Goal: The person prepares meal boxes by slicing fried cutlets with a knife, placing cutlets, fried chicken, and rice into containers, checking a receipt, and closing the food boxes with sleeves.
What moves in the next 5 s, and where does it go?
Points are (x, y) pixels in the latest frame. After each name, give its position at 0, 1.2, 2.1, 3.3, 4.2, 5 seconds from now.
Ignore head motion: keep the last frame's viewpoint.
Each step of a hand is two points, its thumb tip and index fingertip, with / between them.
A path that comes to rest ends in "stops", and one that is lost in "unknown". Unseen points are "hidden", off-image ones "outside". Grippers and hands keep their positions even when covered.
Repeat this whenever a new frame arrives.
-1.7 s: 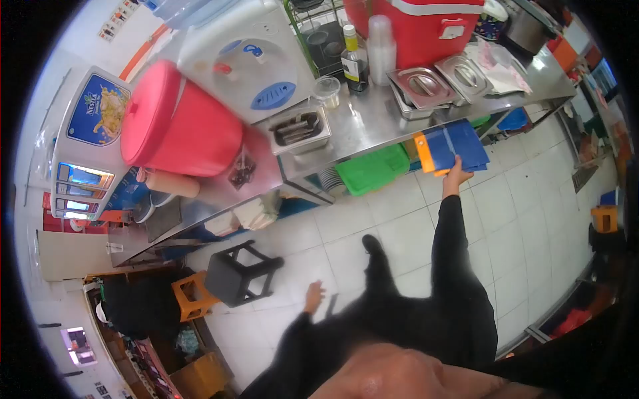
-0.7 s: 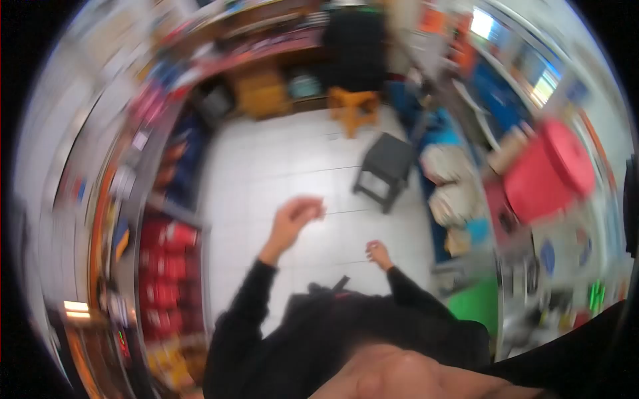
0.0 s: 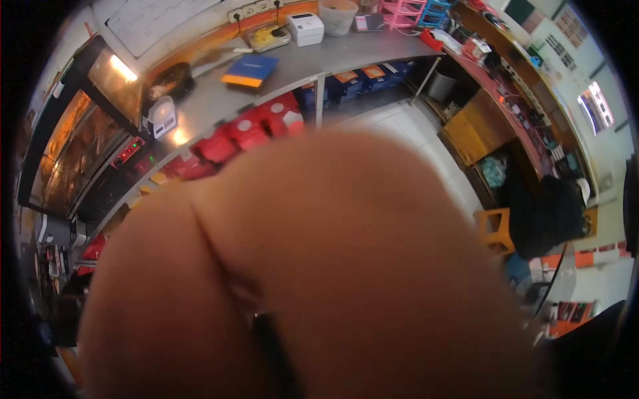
blue and orange meal box: (250, 71) (243, 65) (221, 59) (260, 43) (242, 57) (275, 64)
black compartment tray: hidden (194, 35) (194, 35) (194, 35) (194, 35) (205, 69)
left hand: outside (250, 80)/(252, 83) (218, 71)/(217, 74) (198, 34)/(195, 35) (219, 63)/(221, 56) (203, 93)/(194, 92)
right hand: (371, 308)/(371, 310) (244, 75)/(247, 64) (239, 54)/(243, 46) (278, 31)/(286, 32) (269, 37)/(270, 44) (285, 56)/(292, 53)

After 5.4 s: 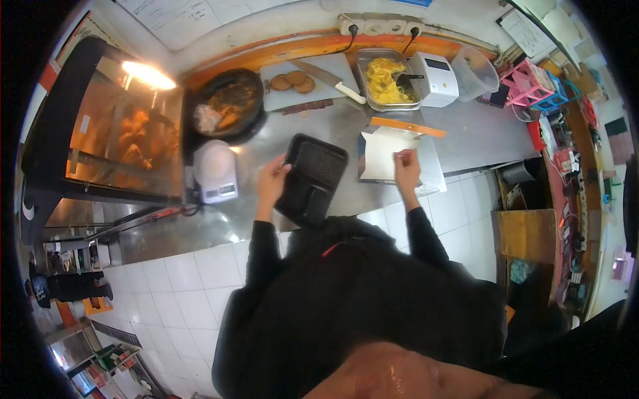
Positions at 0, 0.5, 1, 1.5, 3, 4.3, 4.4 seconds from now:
blue and orange meal box: (394, 154) (402, 147) (393, 136) (390, 142) (356, 161) stops
black compartment tray: (310, 180) (382, 171) (388, 157) (387, 159) (372, 168) stops
white paper carton with green and orange sides: hidden hidden hidden hidden hidden (138, 215) (164, 202)
left hand: (287, 167)/(286, 156) (347, 142)/(353, 134) (360, 178)/(359, 166) (358, 180)/(358, 164) unknown
right hand: (399, 155)/(402, 155) (399, 169)/(401, 158) (410, 153)/(408, 144) (409, 151)/(408, 147) (246, 200)/(250, 196) (156, 259)/(163, 186) (161, 247)/(175, 174)

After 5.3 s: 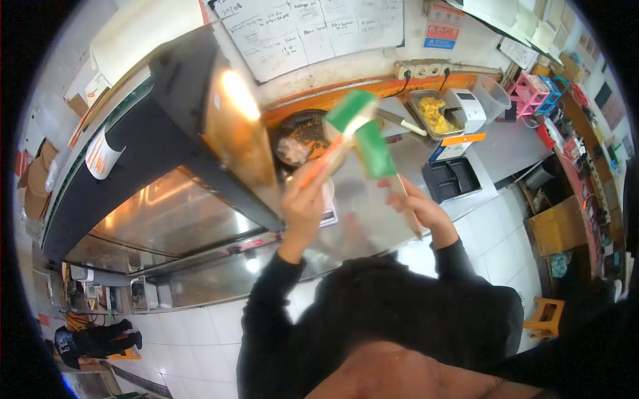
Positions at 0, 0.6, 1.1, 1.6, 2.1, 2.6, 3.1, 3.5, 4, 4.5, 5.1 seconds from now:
white paper carton with green and orange sides: (336, 143) (344, 211) (321, 228) (315, 239) (375, 200) (368, 212) stops
white paper carton with green and orange sides: hidden hidden hidden hidden (369, 198) (387, 163) (396, 174) stops
white paper carton with green and yellow base: (384, 170) outside (97, 86) hidden hidden hidden hidden hidden (80, 117) stops
left hand: (316, 180)/(326, 164) (331, 254)/(324, 228) (311, 272)/(306, 256) (299, 252)/(277, 234) (324, 215)/(324, 208) (360, 231)/(360, 228) (331, 254)/(332, 251) (324, 272)/(325, 269) (316, 224)/(300, 211) (285, 245)/(274, 239) (246, 257)/(258, 234)

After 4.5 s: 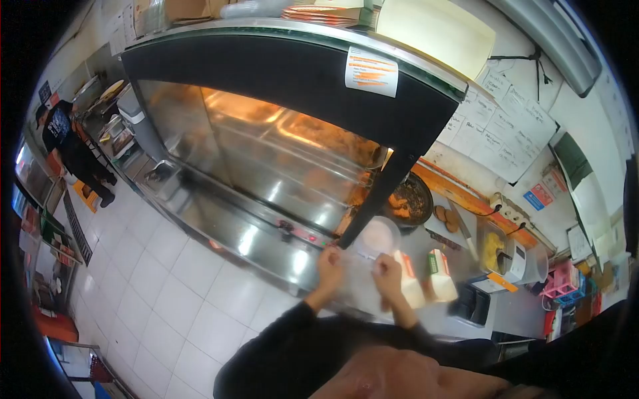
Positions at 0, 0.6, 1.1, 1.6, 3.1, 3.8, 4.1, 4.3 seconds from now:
left hand: (345, 261)/(342, 250) (321, 246)/(341, 237) (312, 248)/(336, 242) (339, 268)/(343, 250) (468, 226)/(465, 216) (464, 224)/(460, 215) (463, 230)/(462, 217) (463, 230)/(462, 218)
right hand: (375, 269)/(378, 269) (346, 272)/(345, 270) (336, 269)/(337, 267) (318, 309)/(313, 306) (482, 231)/(483, 224) (471, 241)/(474, 234) stops

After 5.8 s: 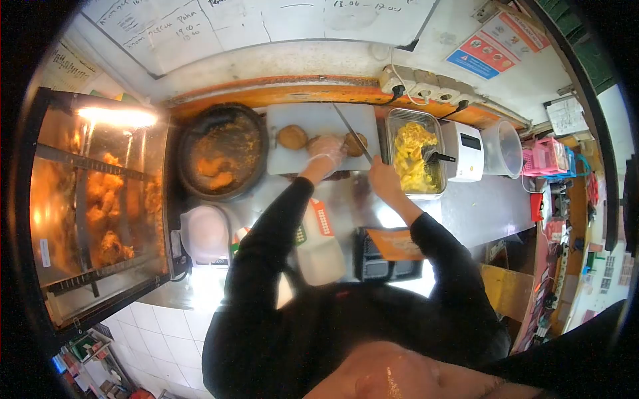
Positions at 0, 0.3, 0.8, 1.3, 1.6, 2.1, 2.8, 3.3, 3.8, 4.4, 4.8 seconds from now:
large knife with white handle: (356, 139) (356, 139) (355, 139) (356, 141) (354, 142) (351, 142) (369, 142) (367, 142) (360, 139) (408, 147) (420, 178)
left hand: (345, 150)/(342, 143) (338, 143)/(340, 132) (335, 131)/(352, 118) (333, 129)/(351, 115) (334, 136)/(348, 123) (331, 139)/(346, 124) (345, 135)/(363, 118) (348, 141)/(363, 122) (344, 136)/(355, 121) (348, 151)/(369, 139) (356, 148)/(371, 139)
right hand: (374, 168)/(378, 165) (373, 169)/(376, 164) (367, 164)/(368, 161) (370, 169)/(371, 162) (368, 174)/(369, 166) (364, 173)/(366, 169) (380, 167)/(382, 162) (380, 171)/(382, 166) (371, 167)/(372, 162) (421, 181)/(422, 180) (434, 211)/(439, 212)

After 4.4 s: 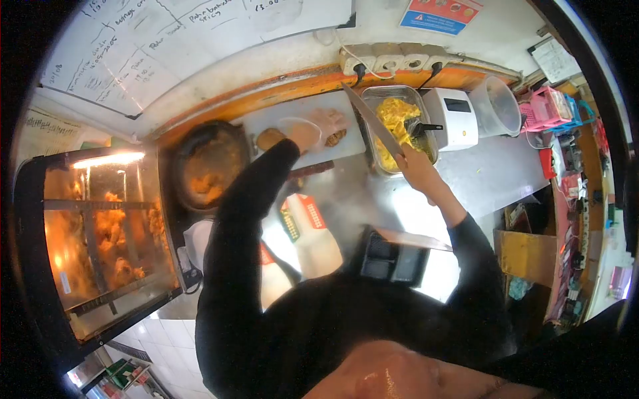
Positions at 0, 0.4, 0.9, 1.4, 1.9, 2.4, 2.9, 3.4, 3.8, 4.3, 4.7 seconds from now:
large knife with white handle: (377, 125) (398, 154) (410, 144) (390, 142) (394, 146) (412, 152) (432, 160) (426, 160) (412, 139) (394, 128) (394, 129)
round brown fried cutlet: (333, 135) (335, 129) (331, 214) (320, 255) stops
round brown fried cutlet: (270, 140) (270, 140) (270, 140) (270, 144) (276, 137) hidden hidden hidden (347, 137) stops
left hand: (324, 142)/(342, 125) (333, 137)/(346, 124) (323, 229)/(330, 219) (286, 162)/(287, 145) (271, 151)/(277, 128) (279, 145)/(276, 132) (327, 150)/(326, 134) (314, 150)/(314, 127) (349, 149)/(349, 124) stops
right hand: (398, 156)/(401, 155) (420, 186)/(427, 186) (427, 180)/(433, 179) (412, 177)/(420, 176) (414, 179)/(422, 177) (405, 184)/(406, 183) (420, 196)/(428, 187) (429, 195)/(429, 196) (431, 178)/(436, 166) (415, 161)/(419, 149) (414, 163)/(419, 151)

